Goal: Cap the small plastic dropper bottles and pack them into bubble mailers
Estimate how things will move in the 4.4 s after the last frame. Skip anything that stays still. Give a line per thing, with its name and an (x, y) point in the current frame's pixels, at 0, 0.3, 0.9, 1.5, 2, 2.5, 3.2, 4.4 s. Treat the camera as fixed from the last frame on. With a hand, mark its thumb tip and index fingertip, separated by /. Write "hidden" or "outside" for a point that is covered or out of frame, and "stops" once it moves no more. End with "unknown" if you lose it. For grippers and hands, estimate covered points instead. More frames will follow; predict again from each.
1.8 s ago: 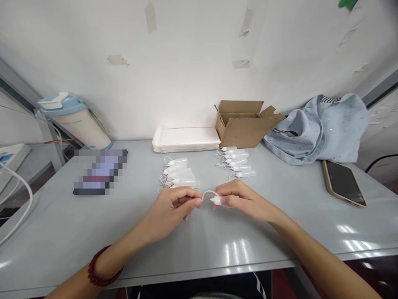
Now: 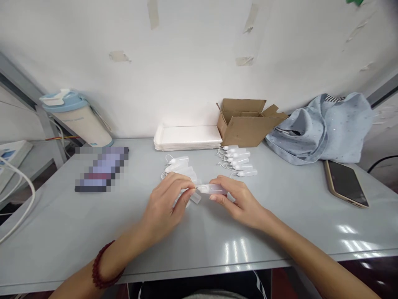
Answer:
small translucent dropper bottle: (212, 189) (211, 192) (211, 198) (187, 181) (188, 180) hidden hidden hidden
small translucent dropper bottle: (248, 173) (248, 173) (248, 173) (248, 173) (250, 174) (222, 186) (215, 193) (210, 200)
left hand: (191, 188)/(197, 193) (192, 193)/(198, 198) (197, 202)/(203, 203) (173, 187)/(175, 191) (172, 179)/(178, 179) (194, 192)/(197, 184) (199, 191)/(201, 197) (199, 196)/(203, 202)
right hand: (212, 194)/(209, 193) (211, 196)/(210, 199) (209, 198)/(210, 204) (237, 173)/(238, 170) (255, 177)/(249, 175) (226, 189)/(218, 184) (219, 197)/(213, 194) (211, 205)/(211, 202)

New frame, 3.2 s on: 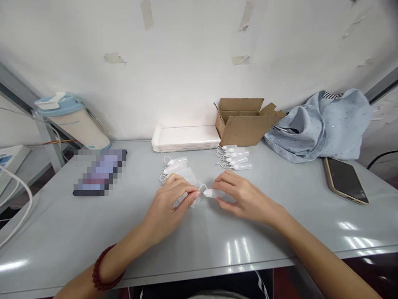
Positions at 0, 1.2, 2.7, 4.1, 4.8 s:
small translucent dropper bottle: (214, 194) (207, 201) (183, 189) hidden hidden
small translucent dropper bottle: (243, 167) (243, 167) (242, 167) (230, 186) (223, 196)
left hand: (197, 192)/(200, 198) (197, 197)/(201, 203) (170, 189)/(169, 190) (192, 195)/(196, 190) (197, 203)/(205, 206)
right hand: (218, 198)/(212, 194) (210, 206)/(210, 203) (243, 170)/(236, 167) (226, 183)/(221, 189) (221, 194)/(215, 199)

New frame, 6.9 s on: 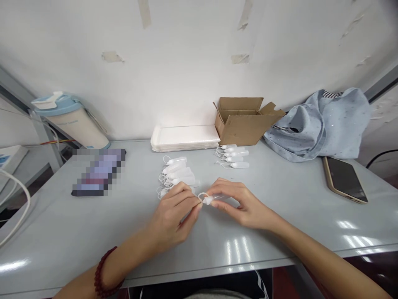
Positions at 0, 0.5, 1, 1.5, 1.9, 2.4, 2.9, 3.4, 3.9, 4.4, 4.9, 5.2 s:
small translucent dropper bottle: (213, 200) (186, 173) (184, 174) (184, 174) hidden hidden hidden hidden hidden hidden hidden hidden
small translucent dropper bottle: (240, 164) (240, 164) (240, 164) (236, 166) (223, 184) (221, 188) (220, 192) (218, 196) (218, 193) (212, 197) (210, 193) (211, 193)
left hand: (198, 206)/(205, 211) (167, 177)/(172, 180) (168, 180)/(171, 179) (171, 177)/(178, 175) (188, 192)/(194, 184) (195, 201)/(200, 202) (195, 198)/(200, 203) (194, 192)/(194, 206) (196, 195)/(196, 208) (193, 197)/(198, 208) (194, 197)/(200, 196) (192, 196)/(198, 198)
right hand: (214, 204)/(204, 202) (227, 174)/(223, 169) (245, 168)/(238, 163) (237, 171)/(233, 171) (223, 186)/(215, 186) (221, 188)/(213, 190) (220, 194)/(212, 195) (218, 196)/(209, 198) (217, 196)/(208, 197) (213, 199)/(204, 201) (212, 196)/(202, 195) (213, 195)/(204, 196)

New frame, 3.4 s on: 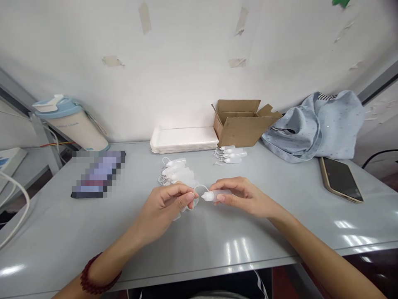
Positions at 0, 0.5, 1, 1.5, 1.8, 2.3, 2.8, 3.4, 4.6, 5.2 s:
small translucent dropper bottle: (216, 196) (217, 194) (211, 197) (209, 194) (210, 193) (208, 195) (180, 179) (184, 176) hidden hidden
small translucent dropper bottle: (233, 160) (233, 160) (233, 160) (233, 160) (233, 160) (233, 160) (233, 160) (234, 160) (219, 178) (215, 187)
left hand: (193, 192)/(193, 206) (195, 195)/(195, 209) (192, 198)/(197, 208) (193, 198)/(199, 196) (192, 197)/(197, 198) (194, 199)/(198, 204) (164, 179)/(164, 186) (163, 174)/(163, 180) (186, 190)/(191, 185) (188, 195)/(194, 191)
right hand: (217, 197)/(208, 199) (216, 196)/(207, 198) (212, 199)/(203, 202) (211, 196)/(201, 195) (212, 196)/(203, 196) (208, 197)/(200, 197) (232, 161)/(230, 158) (240, 161)/(236, 155) (218, 178)/(211, 181) (215, 186)/(210, 193)

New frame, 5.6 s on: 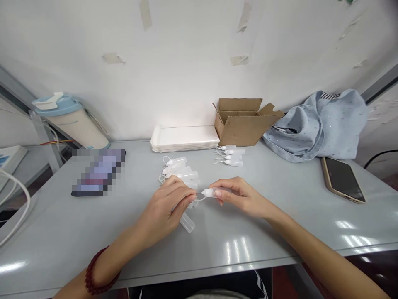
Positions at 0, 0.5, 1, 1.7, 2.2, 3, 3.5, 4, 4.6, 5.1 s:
small translucent dropper bottle: (215, 193) (215, 194) (215, 196) (213, 201) (214, 196) (212, 200) (187, 182) (190, 179) stops
left hand: (192, 195)/(200, 198) (193, 196)/(200, 198) (193, 197)/(201, 202) (193, 205)/(200, 208) (193, 201)/(200, 202) (194, 204)/(202, 206) (167, 182)/(170, 187) (165, 184)/(169, 183) (178, 184)/(184, 186) (182, 189)/(189, 190)
right hand: (214, 192)/(209, 200) (214, 193)/(208, 200) (213, 195)/(208, 203) (210, 201)/(204, 208) (211, 197)/(206, 202) (209, 202)/(203, 207) (222, 176)/(217, 170) (237, 168)/(232, 162) (236, 167)/(231, 163) (233, 169)/(230, 168)

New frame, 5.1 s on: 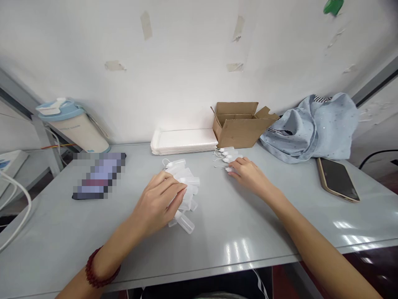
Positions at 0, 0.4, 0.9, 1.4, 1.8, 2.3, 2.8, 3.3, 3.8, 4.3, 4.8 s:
small translucent dropper bottle: (234, 170) (229, 180) (217, 199) (216, 200) (215, 201) (214, 201) (215, 201) (213, 205) stops
left hand: (182, 191)/(188, 192) (185, 192)/(192, 189) (191, 194)/(194, 200) (194, 199)/(199, 203) (194, 200)/(199, 206) (194, 200)/(200, 206) (195, 201)/(200, 206) (196, 204)/(202, 212) (196, 204)/(202, 212) (196, 203)/(198, 211) (195, 206)/(199, 216)
right hand: (231, 171)/(229, 170) (222, 176)/(220, 182) (211, 198)/(208, 203) (210, 200)/(205, 206) (210, 202)/(203, 208) (210, 200)/(203, 206) (210, 201)/(204, 208) (207, 206)/(203, 213) (206, 205)/(201, 212) (207, 204)/(200, 211) (205, 208)/(200, 215)

